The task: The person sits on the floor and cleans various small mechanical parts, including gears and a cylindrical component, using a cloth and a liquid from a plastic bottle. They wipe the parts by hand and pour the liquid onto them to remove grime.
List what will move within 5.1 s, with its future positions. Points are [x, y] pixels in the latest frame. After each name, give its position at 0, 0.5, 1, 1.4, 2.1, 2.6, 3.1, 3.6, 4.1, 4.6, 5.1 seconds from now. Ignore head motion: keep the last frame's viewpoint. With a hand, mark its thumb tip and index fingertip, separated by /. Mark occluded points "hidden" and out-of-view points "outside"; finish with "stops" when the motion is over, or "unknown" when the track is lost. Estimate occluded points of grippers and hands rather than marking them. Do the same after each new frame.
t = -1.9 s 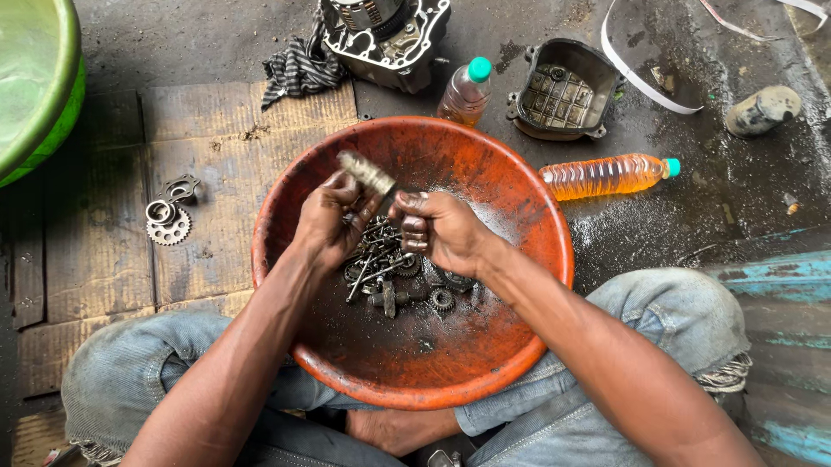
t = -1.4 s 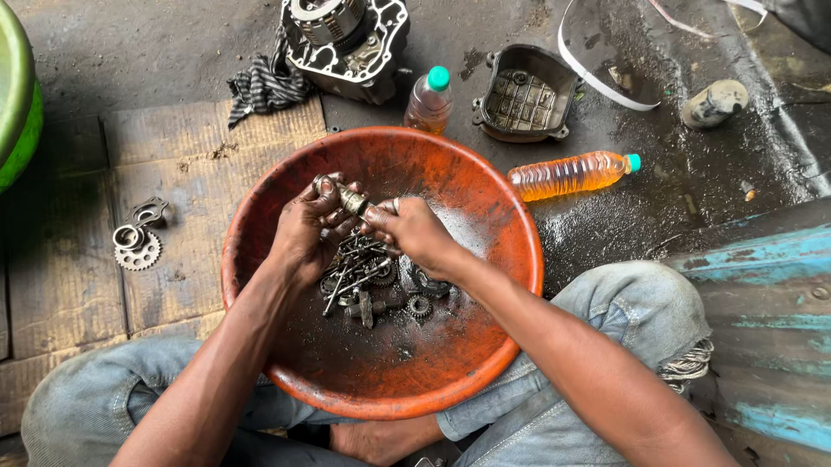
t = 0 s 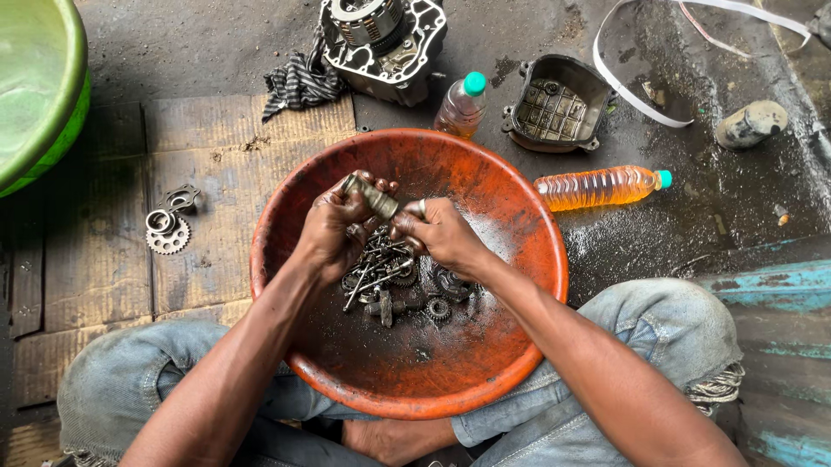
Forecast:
left hand: [365, 199]/[368, 176] [362, 185]/[366, 172] [356, 182]/[365, 172] [355, 181]/[362, 173] [367, 199]/[368, 181] [376, 195]/[375, 184] [369, 199]/[380, 193] [341, 172]/[355, 172] [376, 196]/[364, 195] [377, 190]/[367, 191] [380, 181]/[383, 196]
right hand: [392, 223]/[392, 239] [398, 211]/[394, 223] [394, 211]/[390, 226] [398, 216]/[401, 225] [400, 218]/[397, 230] [398, 219]/[400, 232] [407, 215]/[418, 228] [425, 269]/[436, 264] [400, 226]/[409, 228] [393, 215]/[409, 224] [398, 209]/[401, 211]

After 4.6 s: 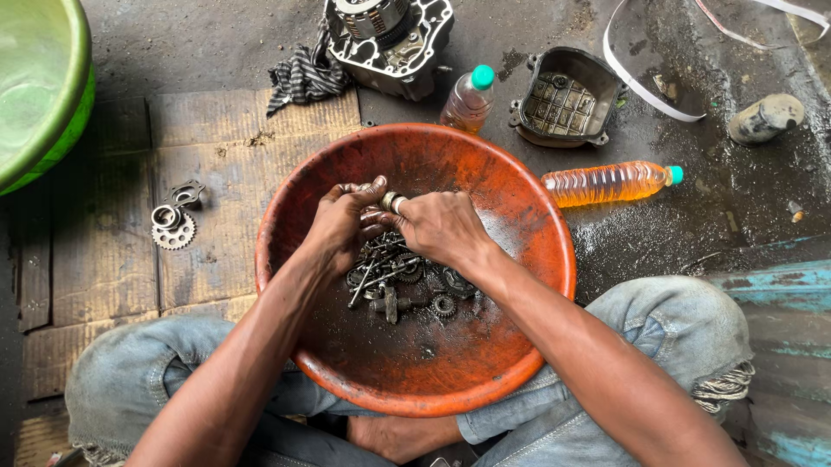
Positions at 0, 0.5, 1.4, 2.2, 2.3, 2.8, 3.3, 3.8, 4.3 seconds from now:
cylindrical metal sleeve: [382, 198] [381, 196] [385, 198] [380, 197] [380, 195] [363, 195] [379, 203] [353, 190] [364, 196]
left hand: [379, 185]/[369, 186] [381, 176]/[384, 191] [380, 195]/[380, 191] [380, 201]/[385, 192] [380, 200]/[381, 190] [355, 198]/[363, 188] [368, 213]/[366, 179] [343, 186]/[351, 175] [351, 183]/[358, 176]
right hand: [395, 210]/[412, 220] [400, 205]/[403, 206] [412, 214]/[419, 224] [403, 210]/[408, 210] [405, 213]/[415, 222] [408, 216]/[401, 200] [413, 237]/[409, 228] [422, 207]/[411, 208] [435, 225]/[421, 210]

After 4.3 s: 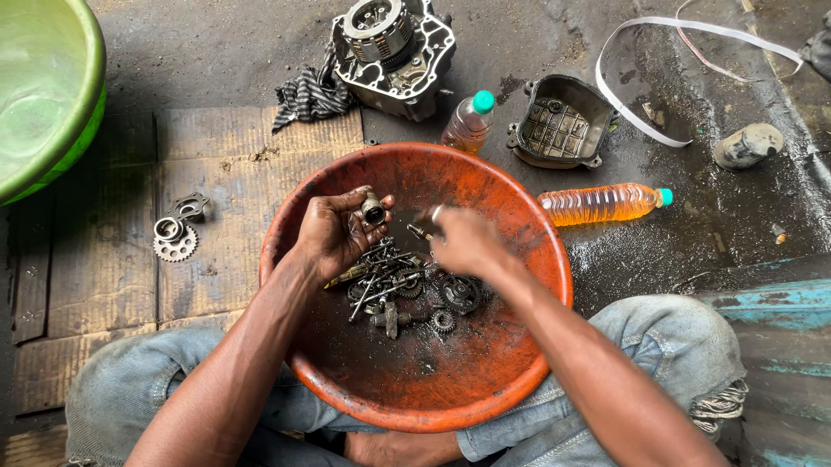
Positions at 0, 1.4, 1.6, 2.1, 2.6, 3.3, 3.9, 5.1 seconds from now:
cylindrical metal sleeve: [371, 208] [390, 226] [386, 225] [395, 231] [391, 230] [373, 229] [365, 229] [376, 227]
partly filled plastic bottle of amber liquid with teal cap: [467, 126] [506, 154] [517, 148] [526, 147] [532, 146] [520, 148] [511, 159] [533, 141]
left hand: [360, 195]/[366, 189] [402, 230]/[408, 218] [398, 228]/[403, 217] [379, 210]/[395, 203] [376, 203]/[399, 204] [367, 192]/[396, 217] [363, 199]/[389, 218] [372, 202]/[381, 209]
right hand: [439, 238]/[425, 223] [471, 181]/[488, 141] [482, 176]/[503, 131] [493, 166]/[508, 134] [501, 165]/[516, 131] [487, 173]/[502, 134] [480, 182]/[493, 148] [489, 171]/[509, 132]

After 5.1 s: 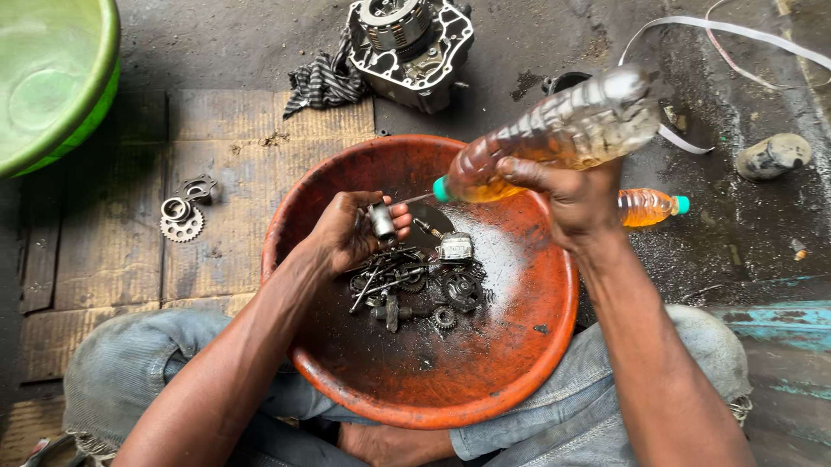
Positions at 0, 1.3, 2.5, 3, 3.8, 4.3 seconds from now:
cylindrical metal sleeve: [380, 221] [382, 206] [383, 204] [392, 204] [380, 217] hidden
partly filled plastic bottle of amber liquid with teal cap: [548, 140] [531, 152] [525, 160] [531, 151] [446, 136] [428, 133]
left hand: [377, 195]/[386, 202] [375, 198]/[379, 193] [376, 198]/[375, 194] [382, 198]/[390, 192] [386, 222]/[377, 232] [361, 231]/[376, 213]
right hand: [501, 169]/[523, 130] [490, 178]/[517, 135] [475, 188]/[500, 148] [479, 179]/[509, 133] [421, 161]/[431, 137] [412, 149]/[419, 132]

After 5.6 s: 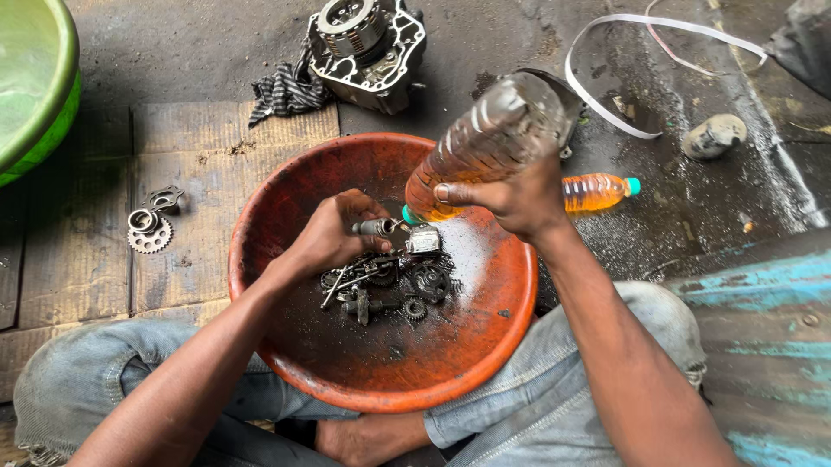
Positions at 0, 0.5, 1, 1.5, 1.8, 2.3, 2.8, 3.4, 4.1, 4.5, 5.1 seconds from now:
partly filled plastic bottle of amber liquid with teal cap: [486, 148] [501, 159] [510, 164] [515, 157] [512, 156] [542, 143] [537, 147] [524, 152] [541, 144] [539, 147] [528, 149]
left hand: [388, 251]/[383, 222] [402, 254]/[395, 224] [406, 250]/[393, 224] [400, 247]/[389, 218] [403, 249]/[392, 195] [376, 224]/[386, 201] [381, 213]/[356, 190] [374, 206]/[355, 190] [379, 230]/[350, 178] [386, 239]/[351, 169] [391, 238]/[355, 176]
right hand: [444, 190]/[473, 126] [455, 199]/[484, 144] [457, 209]/[480, 159] [463, 199]/[482, 153] [465, 194]/[487, 143] [500, 163]/[525, 125] [491, 185]/[518, 132] [478, 190]/[503, 136] [493, 172]/[515, 130] [490, 178]/[516, 129] [482, 179]/[508, 129]

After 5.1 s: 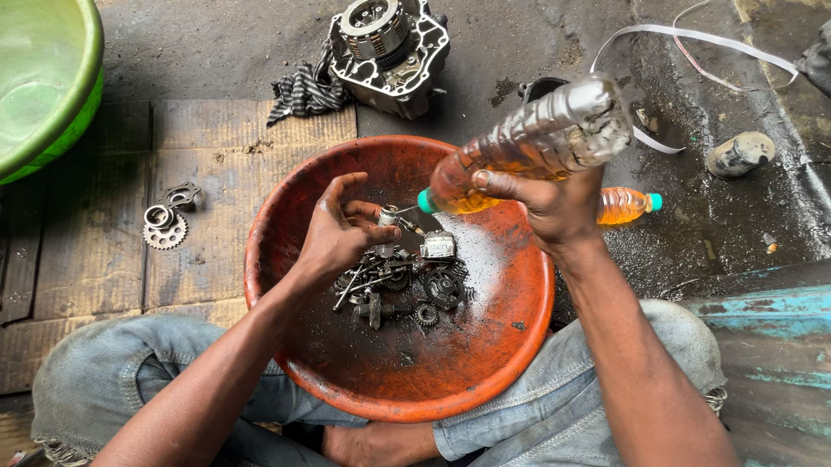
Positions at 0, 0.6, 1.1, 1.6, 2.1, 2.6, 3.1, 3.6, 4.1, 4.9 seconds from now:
cylindrical metal sleeve: [387, 224] [388, 227] [384, 198] [368, 191] [375, 208] [383, 218] [381, 218] [366, 222] [254, 160] [193, 198]
partly filled plastic bottle of amber liquid with teal cap: [527, 147] [524, 147] [533, 127] [475, 111] stops
left hand: [397, 237]/[364, 178] [396, 235]/[368, 184] [386, 219]/[368, 148] [374, 198]/[340, 137] [386, 223]/[345, 151] [390, 233]/[357, 159] [393, 235]/[351, 162] [367, 228]/[360, 180] [254, 156]/[207, 112] [188, 209]/[134, 177]
right hand: [484, 177]/[509, 130] [484, 174]/[507, 135] [543, 105]/[535, 110] [499, 95]/[464, 107] [446, 175]/[464, 156] [401, 213]/[422, 177] [450, 180]/[462, 149] [451, 191]/[446, 177] [432, 222]/[432, 201] [409, 222]/[404, 207]

